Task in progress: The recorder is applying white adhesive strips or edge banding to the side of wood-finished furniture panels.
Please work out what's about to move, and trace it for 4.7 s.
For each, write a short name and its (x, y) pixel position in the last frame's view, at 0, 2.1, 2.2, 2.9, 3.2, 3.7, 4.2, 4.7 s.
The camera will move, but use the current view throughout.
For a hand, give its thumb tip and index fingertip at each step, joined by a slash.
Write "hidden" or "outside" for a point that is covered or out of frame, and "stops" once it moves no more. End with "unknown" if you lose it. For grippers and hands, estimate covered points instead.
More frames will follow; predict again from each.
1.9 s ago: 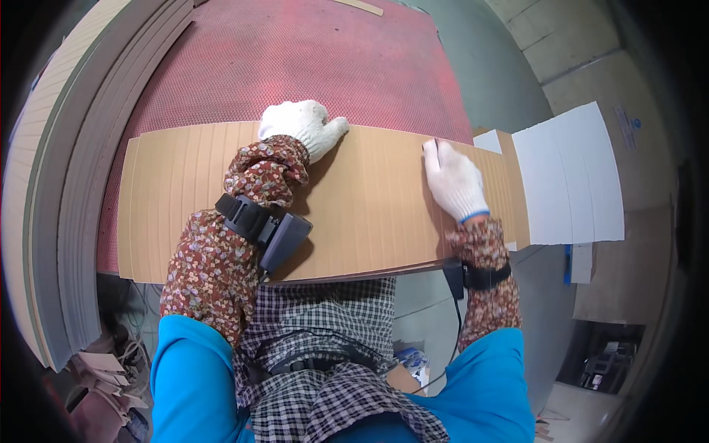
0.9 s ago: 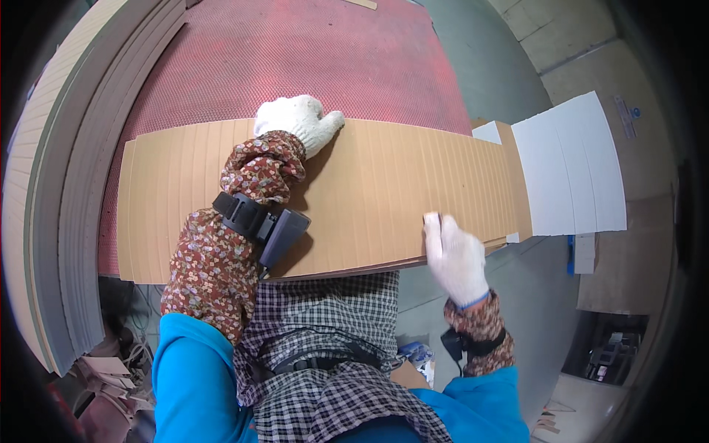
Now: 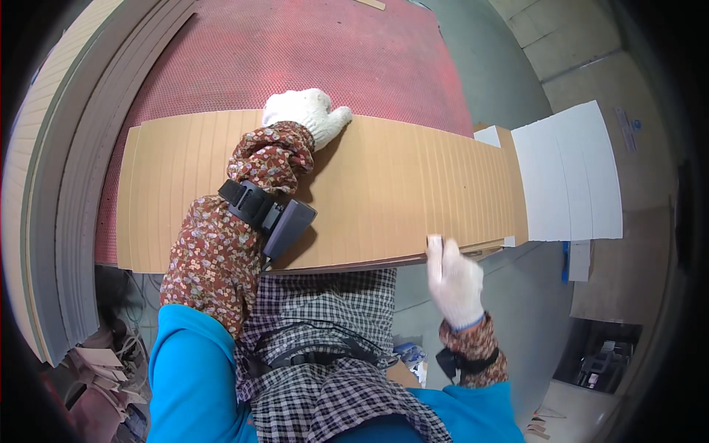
small folded white sanding strip: (434, 239) (418, 256) (418, 253) (404, 108) (415, 206) (410, 259) (400, 131) (401, 159)
right hand: (432, 246)/(438, 255) (416, 260)/(423, 265) (416, 258)/(423, 261) (401, 116)/(409, 121) (416, 217)/(419, 208) (409, 264)/(416, 272) (402, 146)/(404, 140) (401, 177)/(406, 166)

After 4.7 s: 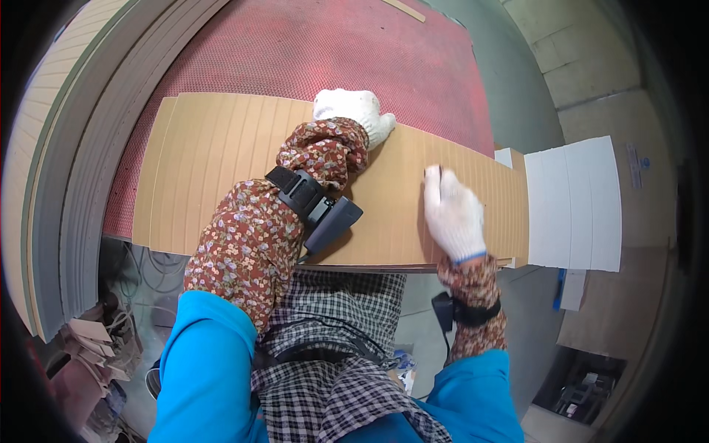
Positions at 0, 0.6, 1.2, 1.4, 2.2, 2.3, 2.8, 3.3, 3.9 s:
small folded white sanding strip: (432, 171) (422, 267) (424, 138) (420, 111) (416, 275) (412, 270) (417, 180) (415, 115) (410, 283)
left hand: (390, 120)/(362, 122) (390, 119)/(362, 122) (390, 120)/(363, 122) (391, 121)/(363, 123) (391, 118)/(363, 122) (391, 118)/(363, 123) (385, 111)/(364, 118) (386, 112)/(365, 118) (377, 105)/(360, 104)
right hand: (430, 187)/(436, 178) (420, 272)/(426, 285) (419, 151)/(425, 149) (421, 119)/(425, 121) (410, 281)/(415, 291) (409, 275)/(415, 285) (414, 196)/(419, 190) (415, 134)/(419, 128) (403, 289)/(409, 291)

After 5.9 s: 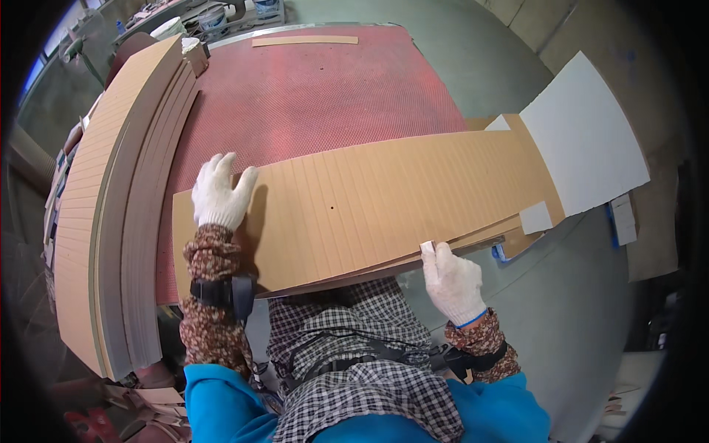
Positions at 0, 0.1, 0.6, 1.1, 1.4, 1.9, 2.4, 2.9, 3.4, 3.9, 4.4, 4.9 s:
small folded white sanding strip: (427, 247) (423, 231) (383, 126) (404, 214) (420, 278) (411, 256) (406, 224) (369, 120) (415, 259) (404, 256) (375, 151) (376, 164)
left hand: (249, 177)/(225, 162) (260, 179)/(242, 162) (252, 184)/(244, 170) (235, 172)/(234, 162) (238, 175)/(237, 164) (242, 175)/(237, 164) stops
right hand: (423, 253)/(435, 260) (422, 235)/(433, 244) (385, 131)/(391, 139) (404, 231)/(412, 229) (416, 284)/(427, 287) (410, 262)/(420, 269) (402, 228)/(416, 237) (368, 124)/(380, 131) (408, 265)/(421, 275) (403, 265)/(411, 264) (372, 159)/(387, 162) (372, 174)/(385, 175)

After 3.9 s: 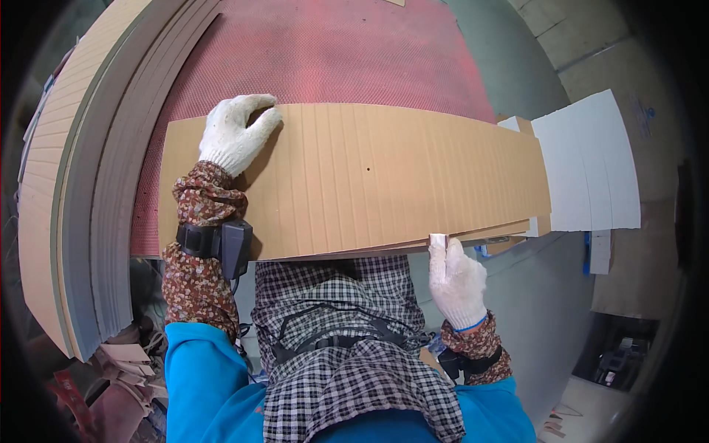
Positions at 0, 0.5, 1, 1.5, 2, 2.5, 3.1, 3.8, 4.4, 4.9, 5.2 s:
small folded white sanding strip: (438, 239) (423, 124) (424, 138) (433, 245) (425, 190) (405, 92) (419, 254) (409, 154) (405, 127) (409, 248) (406, 239)
right hand: (436, 248)/(441, 248) (420, 131)/(430, 138) (421, 147)/(428, 151) (429, 249)/(437, 263) (424, 203)/(426, 195) (405, 107)/(410, 101) (420, 252)/(430, 265) (410, 170)/(413, 161) (407, 143)/(408, 137) (407, 252)/(416, 264) (403, 242)/(413, 250)

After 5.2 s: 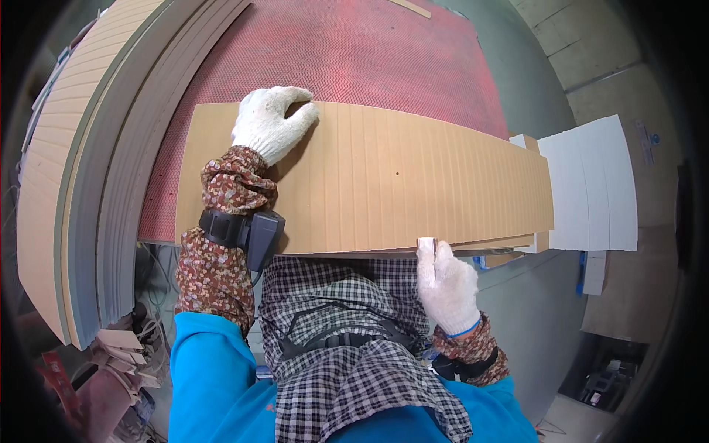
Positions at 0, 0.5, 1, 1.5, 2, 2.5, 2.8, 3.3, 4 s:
small folded white sanding strip: (425, 243) (416, 106) (423, 188) (414, 248) (411, 140) (409, 116) (415, 225) (406, 245) (397, 92)
right hand: (423, 246)/(430, 254) (414, 121)/(419, 116) (421, 202)/(427, 199) (414, 253)/(423, 265) (411, 157)/(418, 152) (410, 135)/(415, 128) (413, 235)/(421, 239) (405, 249)/(414, 261) (390, 106)/(401, 105)

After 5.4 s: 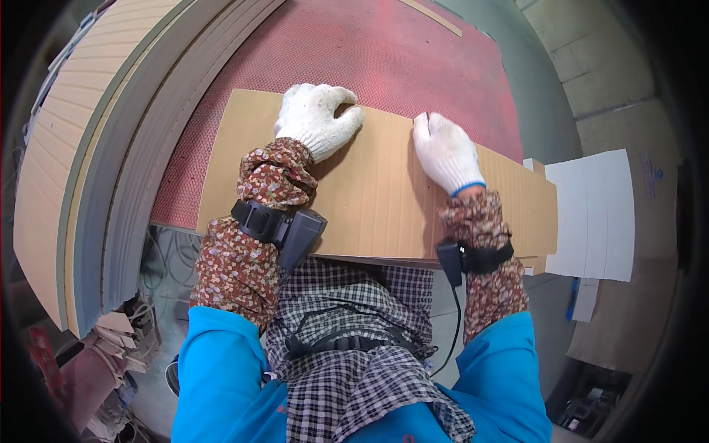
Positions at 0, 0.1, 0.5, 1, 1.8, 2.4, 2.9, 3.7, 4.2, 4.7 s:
small folded white sanding strip: (422, 117) (421, 104) (422, 177) (409, 260) (413, 100) (407, 254) (463, 245) (505, 227) (451, 245) (449, 246)
grooved wood-finish panel: (471, 196) (471, 196) (471, 196) (471, 196) (471, 196) (471, 196) (471, 196) (497, 202) (517, 205) (515, 202)
left hand: (358, 112)/(347, 100) (358, 113)/(347, 102) (359, 114)/(348, 102) (358, 113)/(348, 101) (360, 113)/(349, 101) (358, 110)/(350, 101) (337, 130)/(316, 103) (375, 217)/(366, 178) (401, 228)/(409, 194) (404, 234)/(405, 187)
right hand: (418, 130)/(423, 124) (415, 113)/(421, 113) (421, 195)/(427, 183) (405, 265)/(413, 278) (404, 111)/(411, 108) (397, 264)/(408, 272) (458, 255)/(463, 247) (505, 228)/(500, 238) (447, 254)/(453, 254) (446, 250)/(452, 261)

